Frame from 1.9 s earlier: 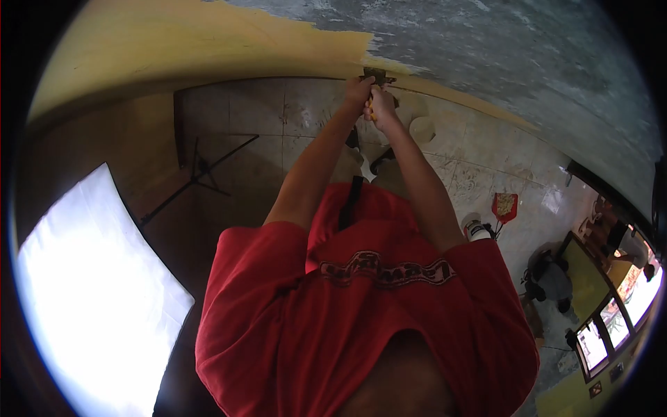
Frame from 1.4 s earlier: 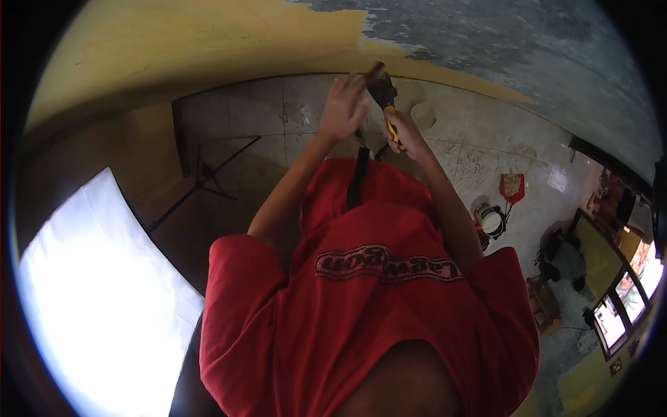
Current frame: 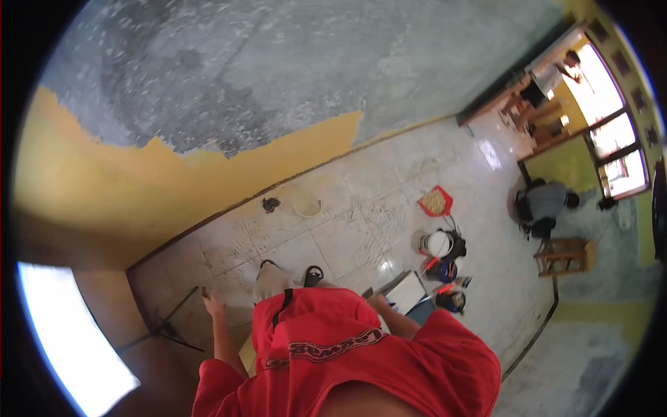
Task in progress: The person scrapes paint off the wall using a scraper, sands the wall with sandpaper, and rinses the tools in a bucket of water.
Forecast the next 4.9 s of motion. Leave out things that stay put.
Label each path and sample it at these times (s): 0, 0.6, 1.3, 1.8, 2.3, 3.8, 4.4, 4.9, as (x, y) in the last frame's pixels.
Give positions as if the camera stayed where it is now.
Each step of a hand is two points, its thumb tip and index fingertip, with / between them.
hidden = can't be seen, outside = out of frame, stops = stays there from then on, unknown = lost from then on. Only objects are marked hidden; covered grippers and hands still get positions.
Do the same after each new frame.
yellow-handled metal scraper: (369, 294) (349, 241) (324, 242) (338, 218) (340, 203) (332, 201) (292, 200) (311, 198)
folded brown sandpaper: (204, 292) (215, 300) (261, 227) (310, 199) hidden (297, 194) (190, 181) (187, 151)
left hand: (213, 291)/(204, 288) (218, 305)/(218, 299) (248, 229)/(260, 227) (304, 197)/(309, 198) (306, 198)/(309, 200) (297, 195)/(301, 193) (200, 185)/(188, 182) (204, 160)/(189, 153)
right hand: (365, 305)/(368, 302) (354, 243)/(356, 247) (330, 246)/(329, 246) (344, 219)/(344, 221) (344, 203)/(346, 203) (336, 198)/(338, 198) (299, 196)/(300, 194) (316, 197)/(318, 196)

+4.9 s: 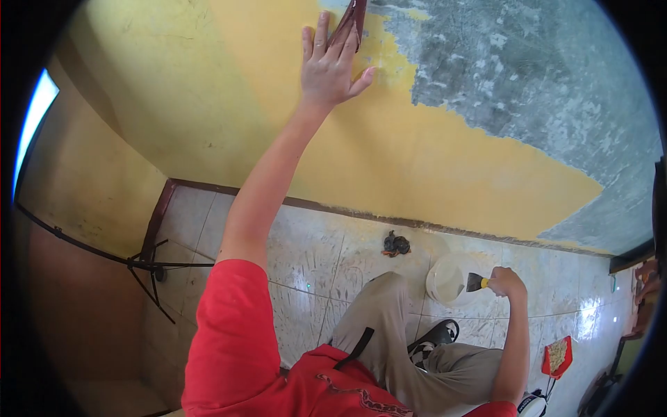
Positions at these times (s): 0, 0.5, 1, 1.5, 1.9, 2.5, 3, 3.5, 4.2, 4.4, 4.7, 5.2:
yellow-handled metal scraper: (483, 283) (475, 283) (474, 282) (475, 275) (472, 283) (467, 281) (465, 277) (467, 278) (462, 277) (461, 277) (463, 281) (467, 285)
folded brown sandpaper: (351, 21) (344, 137) (264, 240) (316, 242) (341, 187) (421, 27) (414, 27) (412, 31) (405, 18) (414, 15) (396, 12) outside
left hand: (373, 66)/(351, 30) (346, 163)/(343, 140) (268, 243)/(264, 244) (308, 246)/(313, 244) (338, 206)/(339, 186) (418, 81)/(422, 39) (428, 74)/(425, 17) (432, 65)/(428, 14) (400, 57)/(424, 15) (397, 57)/(420, 17) (376, 46)/(391, 19) (437, 39)/outside
right hand: (492, 285)/(494, 285) (488, 280)/(490, 287) (488, 281)/(488, 280) (485, 274)/(488, 269) (483, 283)/(486, 281) (477, 282)/(479, 278) (477, 275)/(478, 271) (479, 275)/(480, 268) (474, 270)/(475, 263) (470, 269)/(471, 262) (475, 274)/(476, 269) (478, 282)/(479, 275)

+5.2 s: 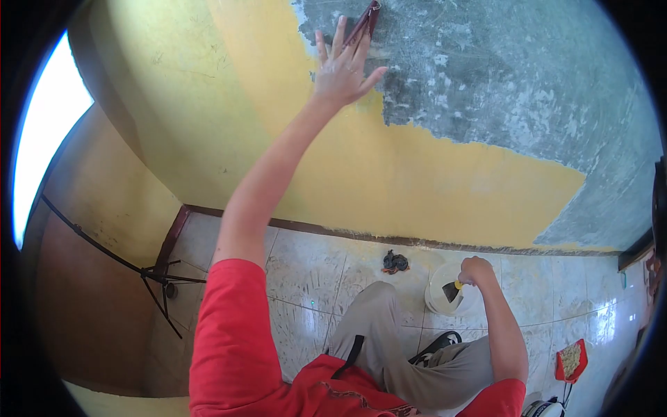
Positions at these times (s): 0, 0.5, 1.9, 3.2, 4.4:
folded brown sandpaper: (364, 24) (370, 51) (270, 266) (331, 66) (327, 73)
left hand: (387, 69)/(371, 31) (403, 90)/(374, 49) (273, 270)/(269, 268) (364, 88)/(331, 61) (365, 101)/(329, 72)

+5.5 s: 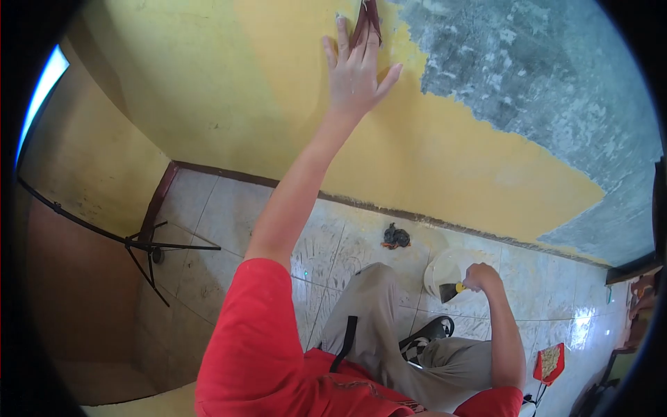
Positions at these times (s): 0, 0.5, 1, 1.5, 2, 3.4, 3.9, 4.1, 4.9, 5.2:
yellow-handled metal scraper: (457, 288) (463, 286) (464, 288) (461, 284) (455, 284) (491, 282) stops
folded brown sandpaper: (367, 22) outside (373, 23) (390, 5) (353, 90) hidden (446, 272) (449, 269) (452, 271) hidden
left hand: (402, 59)/(370, 15) (422, 19)/outside (407, 65)/(379, 24) (424, 51)/(397, 9) (368, 129)/(359, 87) (436, 262)/(444, 269) (448, 268)/(447, 268) (441, 266)/(441, 268) (444, 268)/(443, 269) (441, 265)/(445, 272)
right hand: (469, 285)/(472, 282) (473, 282)/(476, 279) (478, 282)/(480, 284) (472, 278)/(475, 281) (467, 279)/(469, 281) (504, 285)/(507, 283) (508, 283)/(512, 285) (508, 284)/(512, 284) (504, 288)/(510, 286) (503, 285)/(510, 282)

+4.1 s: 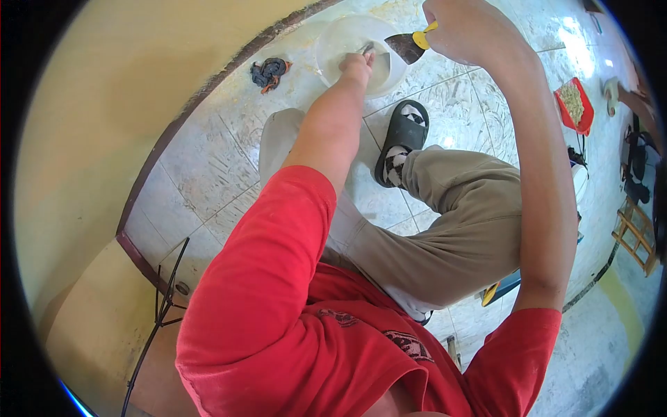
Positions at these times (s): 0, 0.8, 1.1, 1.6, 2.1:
yellow-handled metal scraper: (416, 41) (418, 47) (415, 44) (417, 50) (426, 58)
left hand: (350, 54)/(355, 54) (356, 52)/(360, 53) (346, 54)/(362, 57) (365, 52)/(366, 44) (376, 85)/(363, 63)
right hand: (441, 32)/(452, 28) (437, 45)/(449, 33) (430, 39)/(445, 26) (435, 49)/(448, 36) (442, 53)/(455, 42)

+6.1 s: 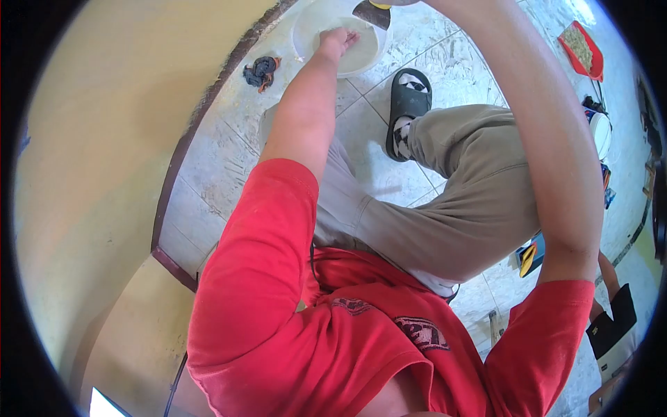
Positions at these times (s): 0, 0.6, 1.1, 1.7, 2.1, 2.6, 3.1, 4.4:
yellow-handled metal scraper: (376, 9) (368, 4) (370, 7) (376, 2) outside (440, 23) hidden hidden
folded brown sandpaper: (349, 35) (342, 29) (344, 36) (342, 25) (337, 27) (196, 128) (82, 317) (163, 336)
left hand: (354, 32)/(346, 31) (334, 23)/(339, 25) (333, 25)/(346, 29) (337, 16)/(347, 22) (337, 19)/(341, 28) (196, 118)/(211, 114) (76, 325)/(83, 299) (156, 345)/(163, 327)
right hand: outside outside outside outside outside (474, 40)/(450, 48) unknown

